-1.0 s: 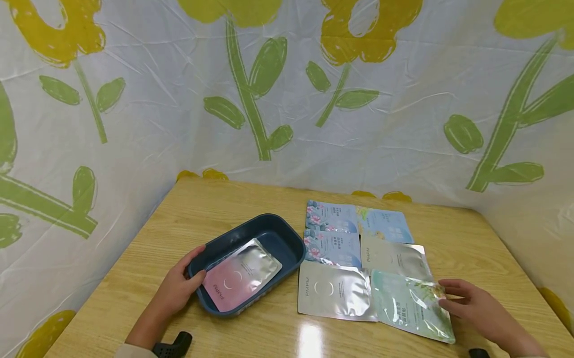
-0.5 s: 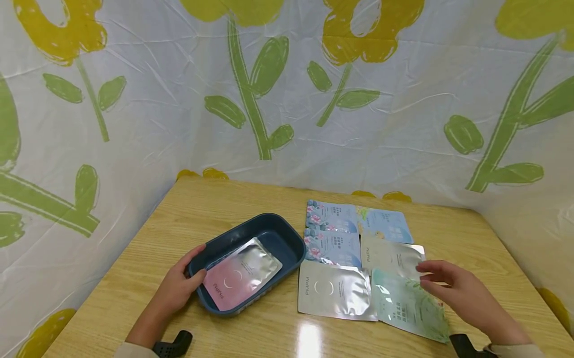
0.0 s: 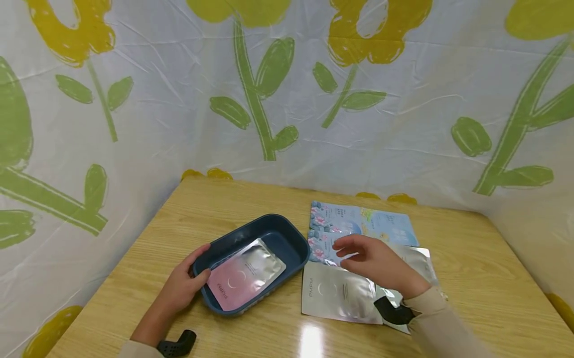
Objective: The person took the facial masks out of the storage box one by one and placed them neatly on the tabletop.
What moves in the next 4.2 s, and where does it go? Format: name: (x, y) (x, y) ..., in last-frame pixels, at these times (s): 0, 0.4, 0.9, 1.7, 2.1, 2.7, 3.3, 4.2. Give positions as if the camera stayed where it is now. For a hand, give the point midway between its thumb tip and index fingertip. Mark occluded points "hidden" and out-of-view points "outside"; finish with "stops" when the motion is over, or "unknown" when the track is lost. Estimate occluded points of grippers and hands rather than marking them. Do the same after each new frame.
right hand: (347, 254) (314, 244) (290, 242) (272, 247) (270, 250) (270, 254) (269, 255) (263, 269)

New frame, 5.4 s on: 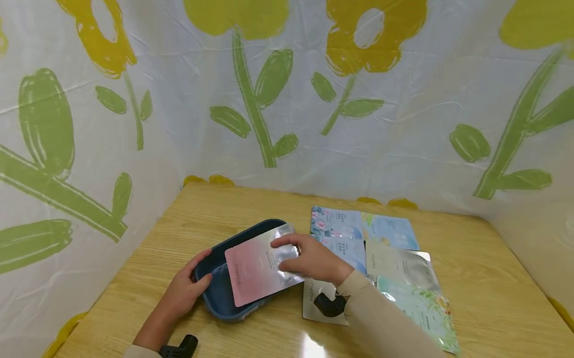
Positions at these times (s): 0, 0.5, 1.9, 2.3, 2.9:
pink and silver facial mask packet: (264, 265) (325, 284) outside outside hidden
right hand: (285, 256) (350, 277) outside outside unknown

